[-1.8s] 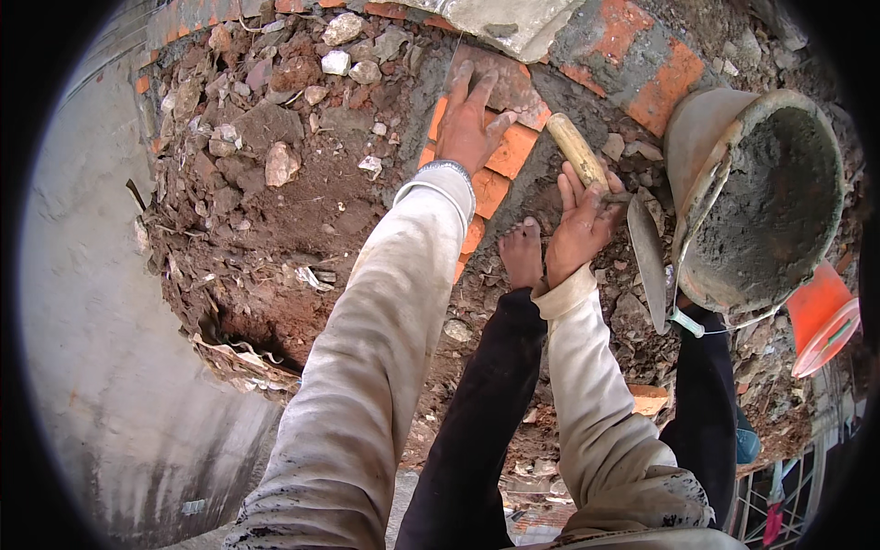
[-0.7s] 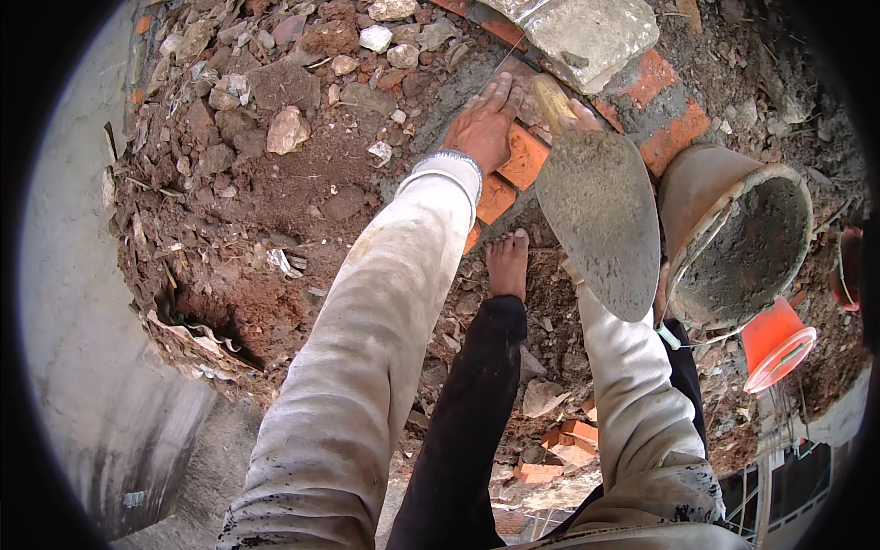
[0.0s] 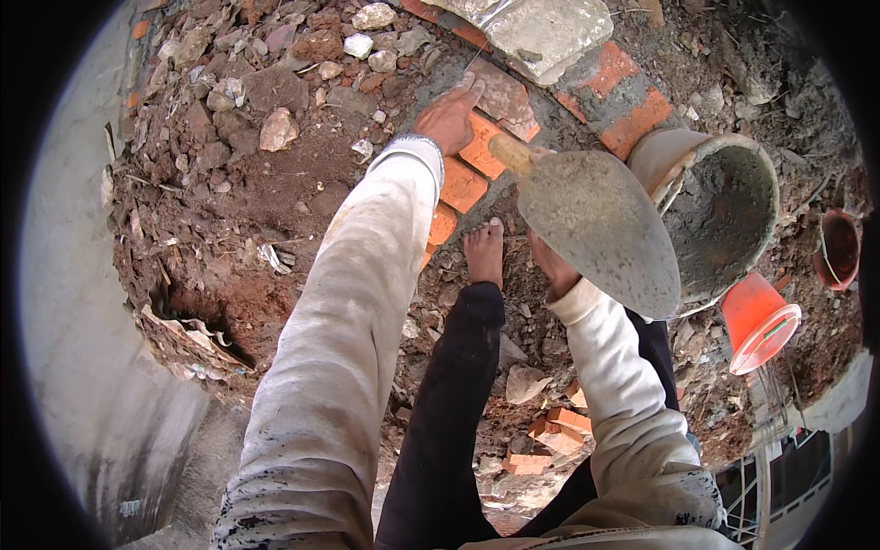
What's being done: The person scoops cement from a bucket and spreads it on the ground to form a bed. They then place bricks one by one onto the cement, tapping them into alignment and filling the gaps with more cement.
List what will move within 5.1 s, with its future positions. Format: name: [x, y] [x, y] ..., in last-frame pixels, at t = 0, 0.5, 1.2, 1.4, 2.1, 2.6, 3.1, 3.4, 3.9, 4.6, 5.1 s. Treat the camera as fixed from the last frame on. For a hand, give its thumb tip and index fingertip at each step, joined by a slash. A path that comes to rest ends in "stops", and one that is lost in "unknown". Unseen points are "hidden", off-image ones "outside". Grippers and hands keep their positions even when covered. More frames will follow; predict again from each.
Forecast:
steel trowel with wooden handle: [580, 213] [713, 419] [731, 390] [743, 387] [791, 349] [771, 234] [726, 232] [667, 271] [543, 389] [524, 386] [392, 440]
cement-stained white mortar bucket: [708, 220] [708, 220] [708, 206] [790, 269] [816, 292] [854, 317] [771, 372] [557, 409] [468, 450] [461, 466] [425, 455]
left hand: [461, 120]/[478, 84] [505, 273]/[507, 260] [597, 187]/[579, 177] [719, 208]/[725, 196] [817, 250]/[817, 235] [817, 261]/[827, 259] [667, 352]/[645, 373] [507, 449]/[467, 468] [443, 495]/[426, 506] [455, 522]/[443, 533] [425, 508]/[418, 515]
right hand: [537, 187]/[538, 175] [713, 425]/[708, 415] [711, 428]/[719, 418] [727, 411]/[729, 407] [771, 388]/[776, 378] [763, 287]/[763, 260] [735, 323]/[740, 265] [689, 356]/[692, 300] [636, 430]/[597, 408] [590, 416]/[547, 377] [441, 463]/[399, 455]

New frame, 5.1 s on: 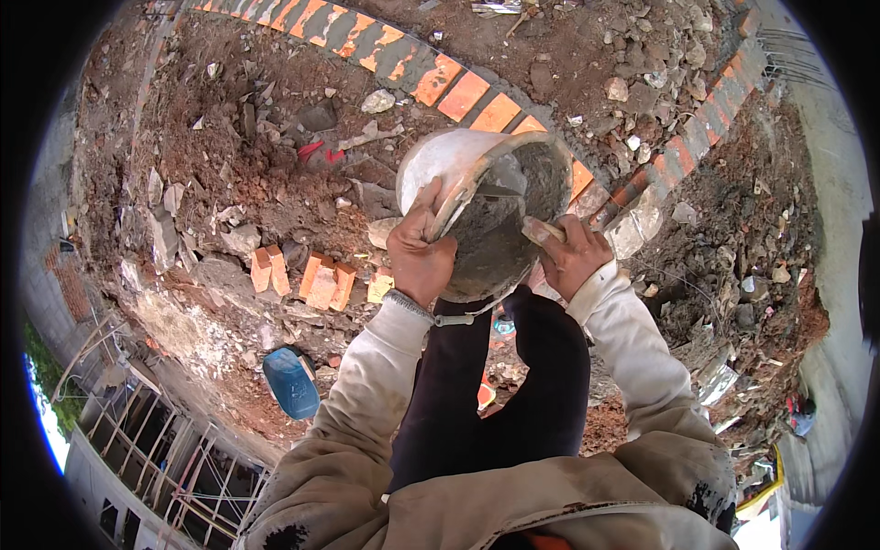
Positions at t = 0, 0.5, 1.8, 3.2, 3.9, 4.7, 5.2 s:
steel trowel with wooden handle: [516, 199] [554, 180] [495, 219] [498, 235] [506, 207] [509, 245] [496, 213]
cement-stained white mortar bucket: [484, 217] [512, 221] [483, 241] [494, 242] [495, 237] [495, 247] [487, 237]
left hand: [445, 239]/[435, 237] [489, 250]/[488, 247] [466, 259]/[459, 265] [466, 252]/[464, 253] [466, 240]/[466, 235] [468, 252]/[460, 256] [464, 235]/[459, 242]
right hand: [549, 251]/[533, 218] [599, 217]/[587, 182] [534, 237]/[514, 221] [524, 245]/[510, 230] [539, 211]/[522, 200] [538, 258]/[529, 252] [526, 229]/[516, 215]

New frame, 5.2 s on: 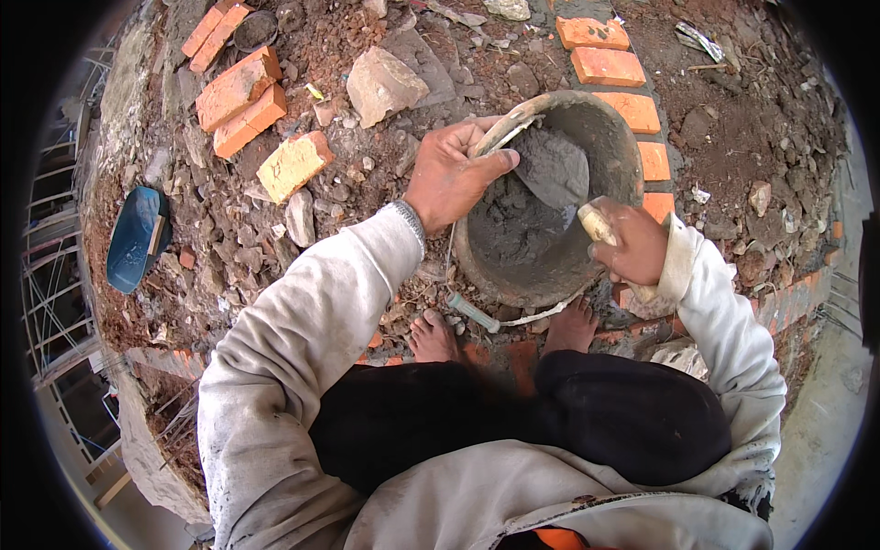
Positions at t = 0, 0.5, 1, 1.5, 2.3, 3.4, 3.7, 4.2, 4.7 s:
steel trowel with wooden handle: [569, 192] [597, 221] [551, 277] [573, 242] [609, 251] [621, 252] [560, 277] [567, 196] [604, 206]
cement-stained white mortar bucket: [546, 199] [556, 225] [561, 227] [558, 224] [553, 233] [555, 233] [561, 235] [546, 202] [550, 209]
left hand: [509, 165]/[491, 168] [533, 201]/[510, 191] [538, 207]/[503, 198] [530, 177]/[496, 182] [554, 195]/[559, 173] [559, 208]/[561, 183] [537, 212]/[516, 203] [507, 177]/[477, 173] [521, 181]/[496, 174]
right hand: [598, 253]/[593, 222] [630, 261]/[622, 232] [570, 314]/[550, 302] [626, 266]/[583, 258] [624, 284]/[624, 276] [624, 280]/[625, 271] [573, 313]/[563, 307] [590, 242]/[596, 214] [619, 274]/[622, 247]

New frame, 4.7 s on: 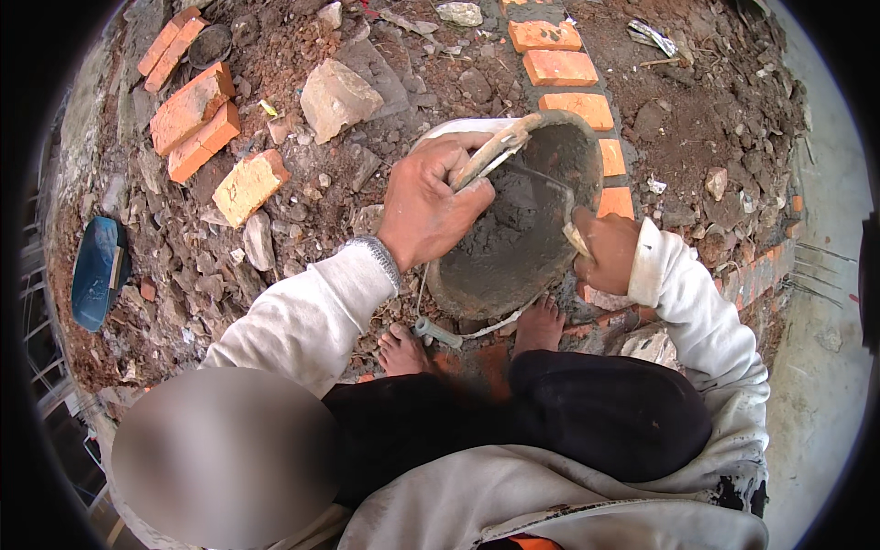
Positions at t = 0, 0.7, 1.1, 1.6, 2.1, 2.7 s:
steel trowel with wooden handle: [561, 206] [534, 288] [536, 230] [618, 129] [614, 31] [581, 32]
cement-stained white mortar bucket: [510, 216] [531, 232] [512, 198] [504, 170] [503, 161] [502, 154]
left hand: [480, 190]/[454, 185] [525, 237]/[508, 232] [475, 162]/[451, 172] [451, 135]/[451, 133] [455, 142]/[435, 153] [454, 142]/[433, 152]
right hand: [582, 271]/[582, 245] [556, 310]/[552, 304] [566, 276]/[567, 275] [652, 189]/[625, 172] [629, 77]/[634, 57] [622, 62]/[616, 45]

